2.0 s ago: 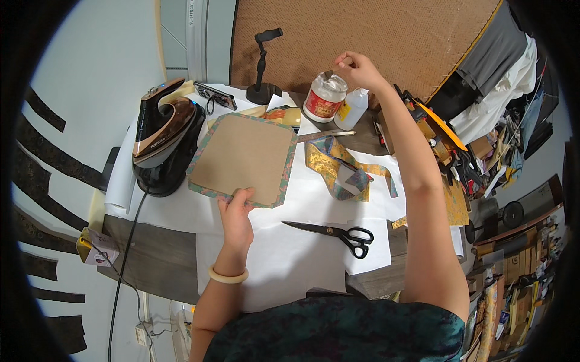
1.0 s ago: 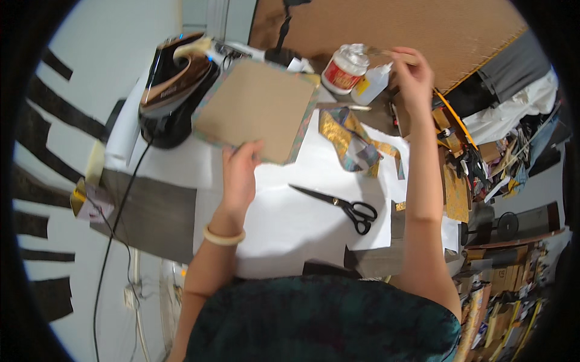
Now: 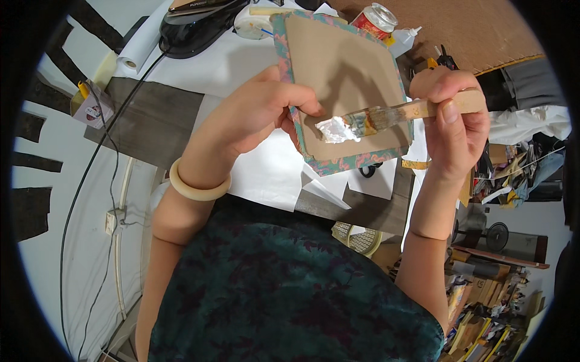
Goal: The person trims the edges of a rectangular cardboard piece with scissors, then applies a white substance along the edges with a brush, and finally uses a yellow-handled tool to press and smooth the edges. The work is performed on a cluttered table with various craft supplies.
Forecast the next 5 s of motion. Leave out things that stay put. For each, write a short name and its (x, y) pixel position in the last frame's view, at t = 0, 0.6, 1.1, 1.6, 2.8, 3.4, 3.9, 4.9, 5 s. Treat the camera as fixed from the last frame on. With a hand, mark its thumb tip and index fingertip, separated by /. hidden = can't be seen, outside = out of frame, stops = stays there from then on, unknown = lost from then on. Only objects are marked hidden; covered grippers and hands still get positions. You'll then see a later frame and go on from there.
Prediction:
cardboard panel with teal patterned fabric edging: (343, 87) (347, 91) (265, 29) (253, 34) (259, 39) (266, 32) (276, 33) stops
wooden-handled glue brush: (401, 114) (405, 135) (405, 179) (399, 190) (393, 182) (411, 191) (401, 192) (401, 187) (409, 183)
left hand: (310, 108)/(325, 80) (313, 117)/(336, 85) (293, 113)/(294, 93) (288, 117)/(289, 98) (289, 119)/(289, 98) (284, 115)/(278, 87) (287, 104)/(277, 82) (284, 108)/(270, 71) (288, 100)/(276, 76)
right hand: (440, 109)/(429, 92) (446, 124)/(441, 111) (404, 234)/(442, 202) (391, 229)/(425, 210) (396, 218)/(422, 212) (411, 240)/(441, 227) (407, 233)/(435, 220) stops

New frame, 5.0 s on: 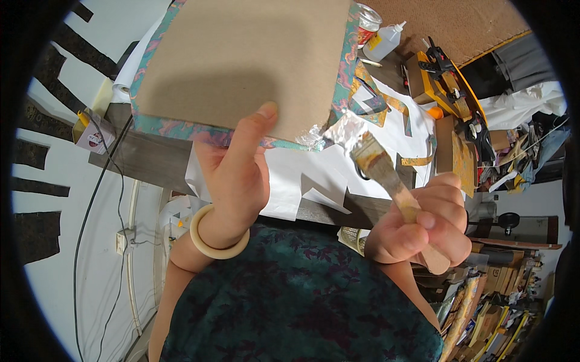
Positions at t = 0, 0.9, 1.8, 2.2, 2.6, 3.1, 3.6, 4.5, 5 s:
cardboard panel with teal patterned fabric edging: (248, 58) (254, 59) (255, 60) (256, 62) (259, 64) (283, 73) (273, 90) (232, 70) (234, 73)
wooden-handled glue brush: (391, 185) (378, 194) (381, 187) (374, 192) (404, 175) (449, 91) (339, 70) (365, 154) (358, 174)
left hand: (267, 118)/(252, 97) (264, 123)/(241, 86) (268, 130)/(249, 96) (265, 131)/(252, 101) (267, 128)/(253, 99) (252, 128)/(241, 90) (203, 107)/(220, 88) (244, 108)/(234, 85) (248, 113)/(238, 91)
right hand: (389, 232)/(420, 219) (384, 239)/(414, 223) (382, 235)/(406, 215) (386, 235)/(412, 214) (423, 206)/(442, 193) (485, 121)/(479, 113) (386, 50)/(366, 54) (405, 181)/(414, 163) (358, 203)/(391, 190)

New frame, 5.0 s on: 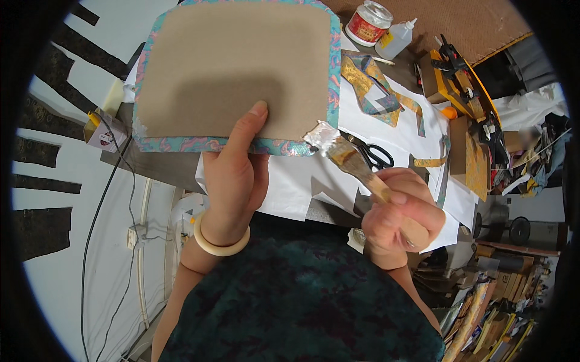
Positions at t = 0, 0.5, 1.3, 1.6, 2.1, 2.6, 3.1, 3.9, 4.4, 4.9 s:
cardboard panel with teal patterned fabric edging: (239, 74) (236, 75) (235, 76) (247, 80) (245, 80) (239, 80) (236, 79) (234, 78) (234, 77) (252, 81)
wooden-handled glue brush: (364, 177) (363, 183) (363, 183) (378, 185) (382, 182) (379, 186) (373, 188) (349, 196) (362, 192) (423, 120)
right hand: (364, 207)/(398, 195) (366, 212)/(395, 207) (372, 212)/(400, 205) (390, 230)/(417, 209) (386, 222)/(408, 206) (379, 223)/(405, 213) (371, 217)/(393, 220) (358, 232)/(383, 225) (363, 231)/(392, 214) (454, 139)/(452, 134)

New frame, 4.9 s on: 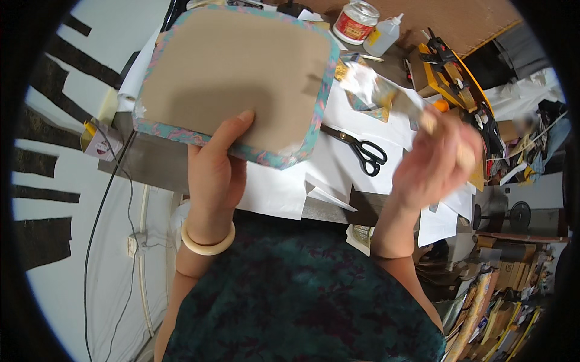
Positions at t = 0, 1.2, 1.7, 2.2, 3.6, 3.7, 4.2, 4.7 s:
cardboard panel with teal patterned fabric edging: (238, 83) (224, 70) (219, 76) (218, 79) (208, 83) (203, 86) (205, 84) (206, 82)
wooden-handled glue brush: (408, 109) (346, 162) (337, 173) (338, 171) (336, 180) (338, 184) (341, 184) (344, 183)
left hand: (242, 119)/(233, 94) (251, 123)/(237, 100) (259, 122)/(243, 108) (258, 124)/(245, 112) (252, 132)/(240, 114) stops
right hand: (440, 125)/(439, 120) (379, 187)/(385, 169) (338, 203)/(370, 191) (343, 197)/(373, 187) (344, 207)/(358, 194) (347, 208)/(361, 195) (350, 210)/(363, 197) (350, 208)/(363, 201)

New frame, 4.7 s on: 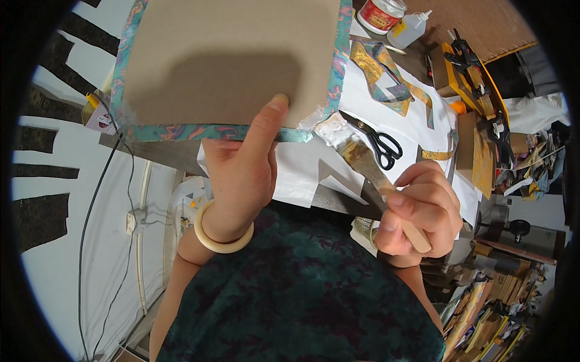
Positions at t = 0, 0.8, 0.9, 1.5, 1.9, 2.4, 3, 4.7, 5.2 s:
cardboard panel with teal patterned fabric edging: (230, 49) (231, 50) (234, 47) (232, 49) (232, 50) (242, 48) (235, 51) (239, 57) (224, 56)
wooden-handled glue brush: (373, 177) (370, 174) (374, 169) (369, 176) (383, 166) (373, 170) (369, 182) (363, 174) (357, 173)
left hand: (277, 106)/(265, 87) (274, 106)/(258, 84) (275, 105)/(260, 83) (275, 104)/(258, 82) (274, 103)/(256, 82) (276, 113)/(257, 85) (271, 114)/(252, 83) (265, 110)/(253, 82) (263, 111)/(248, 84)
right hand: (377, 205)/(392, 199) (378, 194)/(393, 193) (381, 189)/(396, 189) (374, 195)/(389, 195) (383, 192)/(400, 192) (377, 190)/(394, 188) (379, 200)/(395, 191) (375, 197)/(385, 194) (367, 196)/(379, 195)

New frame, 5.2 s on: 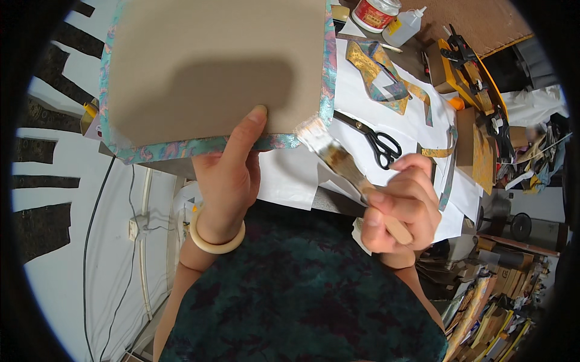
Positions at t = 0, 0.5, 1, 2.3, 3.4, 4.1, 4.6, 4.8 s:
wooden-handled glue brush: (355, 177) (357, 182) (363, 181) (361, 177) (366, 173) (374, 157) (366, 171) (355, 186)
left hand: (259, 117)/(243, 91) (260, 117)/(248, 92) (259, 120)/(240, 91) (255, 116)/(236, 91) (253, 120)/(229, 87) (253, 115)/(234, 89) (251, 114)/(231, 86) (244, 113)/(223, 85)
right hand: (366, 200)/(378, 199) (368, 206)/(381, 203) (370, 201)/(383, 202) (373, 189)/(384, 195) (370, 192)/(377, 195) (377, 180)/(390, 184) (373, 191)/(381, 196) (371, 194)/(380, 196)

